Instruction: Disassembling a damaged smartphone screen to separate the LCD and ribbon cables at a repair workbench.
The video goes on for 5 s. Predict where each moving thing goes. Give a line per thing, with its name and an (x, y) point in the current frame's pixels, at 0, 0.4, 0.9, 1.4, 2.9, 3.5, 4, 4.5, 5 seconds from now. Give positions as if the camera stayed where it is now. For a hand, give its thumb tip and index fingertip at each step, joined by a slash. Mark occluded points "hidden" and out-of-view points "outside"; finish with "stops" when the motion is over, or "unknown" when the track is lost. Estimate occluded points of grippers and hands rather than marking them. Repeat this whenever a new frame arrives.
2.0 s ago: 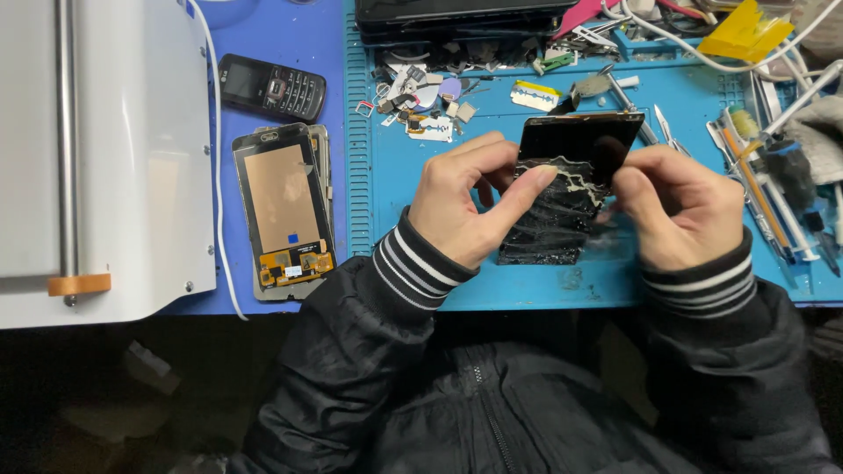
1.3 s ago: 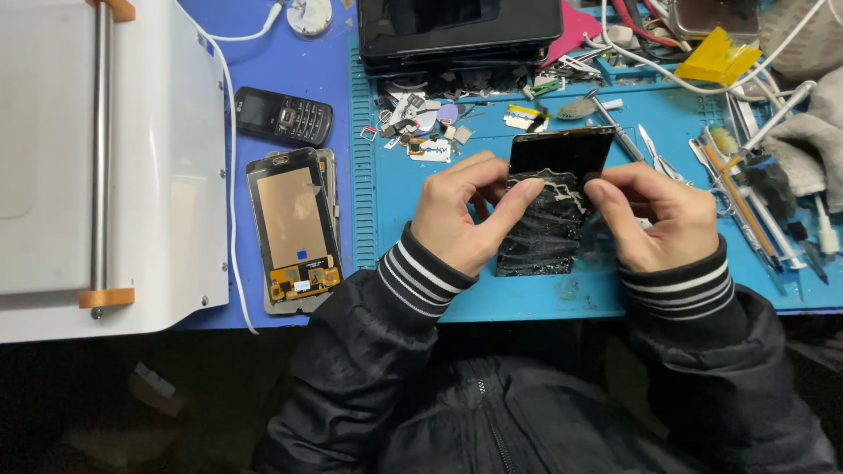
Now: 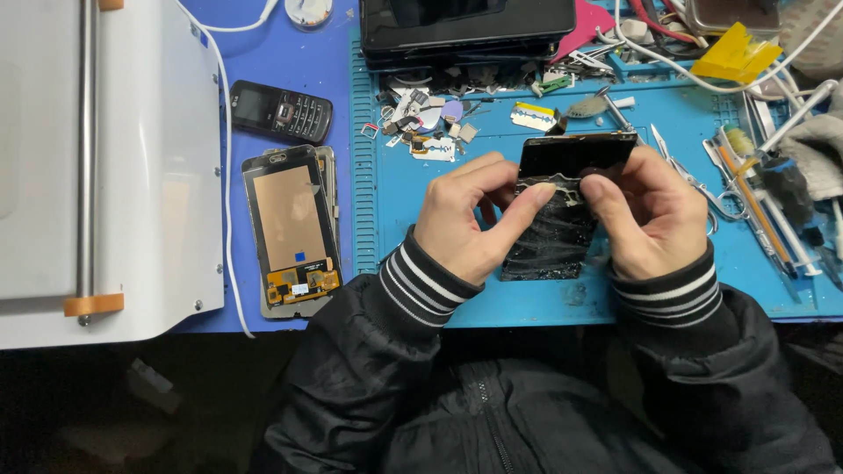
right hand: (593, 189)/(591, 167) (619, 180)/(607, 178) (585, 223)/(593, 183) (578, 208)/(587, 170) (591, 172)/(576, 155) (593, 196)/(585, 154) (575, 218)/(580, 164) (577, 211)/(580, 163) (577, 202)/(579, 160)

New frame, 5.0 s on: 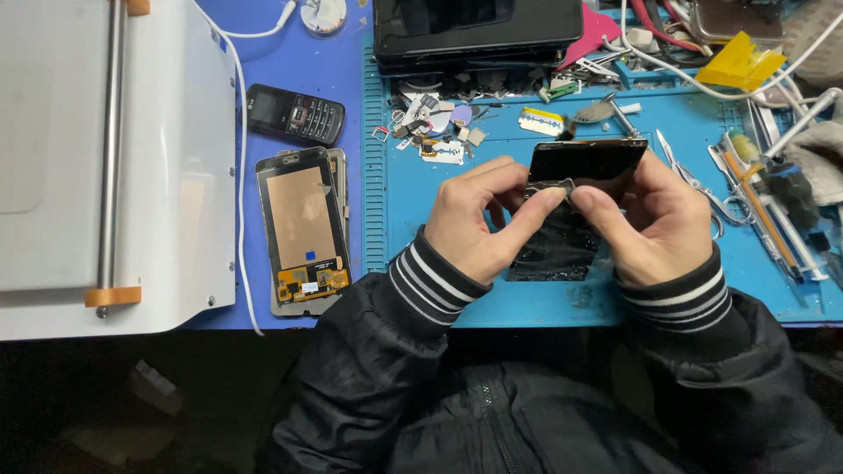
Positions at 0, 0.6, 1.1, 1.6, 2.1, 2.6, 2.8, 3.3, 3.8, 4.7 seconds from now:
right hand: (583, 202)/(585, 161) (587, 211)/(593, 175) (588, 196)/(588, 163) (601, 184)/(595, 160) (601, 225)/(597, 174) (571, 210)/(580, 156) (585, 205)/(583, 157) (569, 218)/(581, 161) (568, 206)/(575, 152) (589, 185)/(583, 156)

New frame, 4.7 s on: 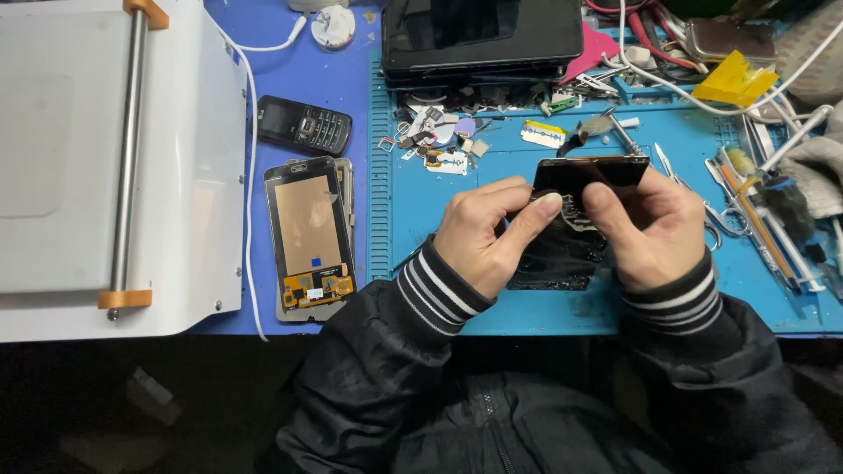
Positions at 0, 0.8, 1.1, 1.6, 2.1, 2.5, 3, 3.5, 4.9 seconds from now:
left hand: (551, 202)/(529, 229) (549, 199)/(518, 238) (550, 201)/(513, 240) (549, 201)/(517, 240) (551, 200)/(537, 225) (571, 187)/(539, 207) (574, 200)/(572, 194) (589, 189)/(557, 199) (574, 182)/(547, 201)
right hand: (591, 198)/(585, 171) (570, 203)/(577, 173) (578, 225)/(578, 176) (565, 231)/(576, 176) (587, 214)/(590, 174) (578, 227)/(581, 178) (586, 211)/(589, 186) (583, 217)/(586, 188) (579, 222)/(583, 194)

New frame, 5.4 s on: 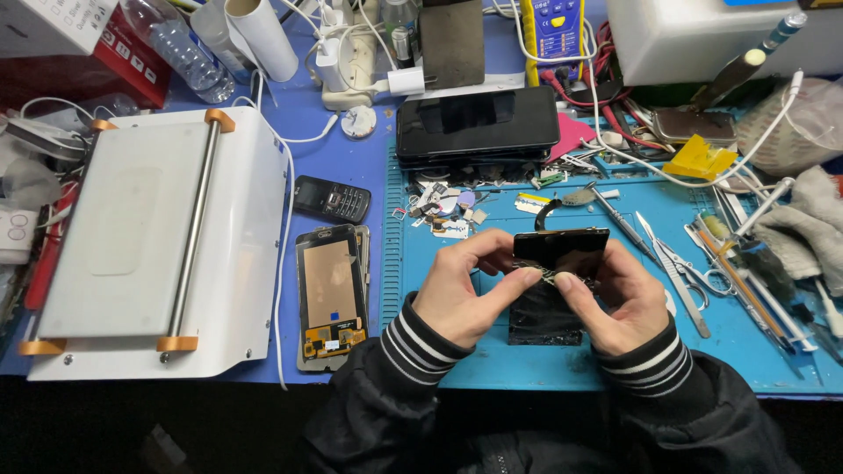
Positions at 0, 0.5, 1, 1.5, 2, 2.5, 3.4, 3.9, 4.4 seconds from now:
left hand: (543, 276)/(533, 260) (544, 263)/(531, 268) (541, 252)/(526, 266) (550, 284)/(538, 256) (544, 274)/(535, 269) (545, 267)/(531, 268) (545, 281)/(533, 272) (540, 272)/(525, 276) (536, 261)/(519, 272)

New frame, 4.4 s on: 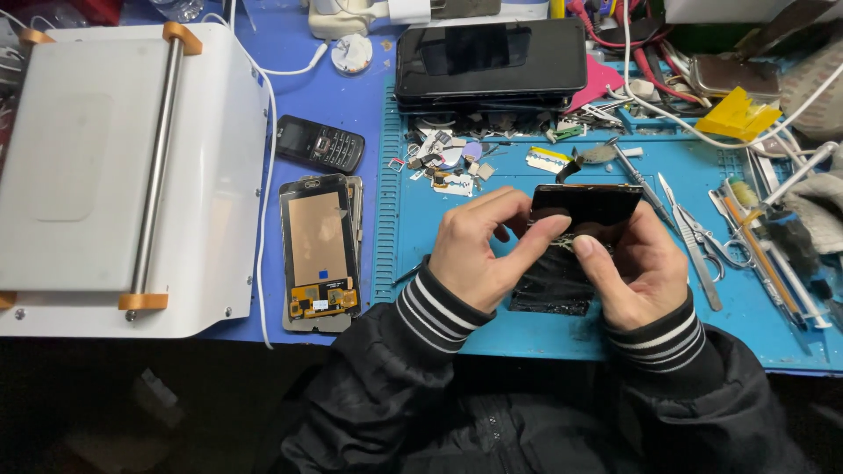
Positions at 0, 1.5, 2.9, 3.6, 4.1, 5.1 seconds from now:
left hand: (561, 221)/(538, 233) (544, 247)/(537, 232) (547, 251)/(540, 238) (550, 251)/(539, 235) (574, 229)/(527, 233) (556, 215)/(530, 231)
right hand: (576, 240)/(584, 211) (575, 229)/(583, 193) (580, 239)/(585, 207) (573, 239)/(586, 202) (562, 246)/(579, 209) (565, 237)/(579, 199)

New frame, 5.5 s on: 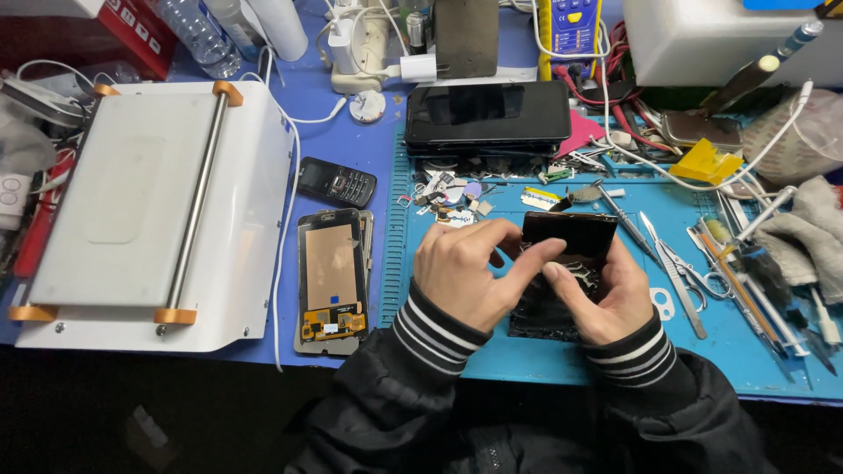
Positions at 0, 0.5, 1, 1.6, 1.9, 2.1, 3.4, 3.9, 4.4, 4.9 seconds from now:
left hand: (556, 246)/(522, 251) (511, 249)/(518, 250) (516, 247)/(508, 255) (524, 246)/(506, 259) (505, 236)/(516, 241) (535, 246)/(507, 250) (527, 261)/(521, 250) (519, 263)/(522, 250) (522, 249)/(518, 267) (532, 268)/(524, 245)

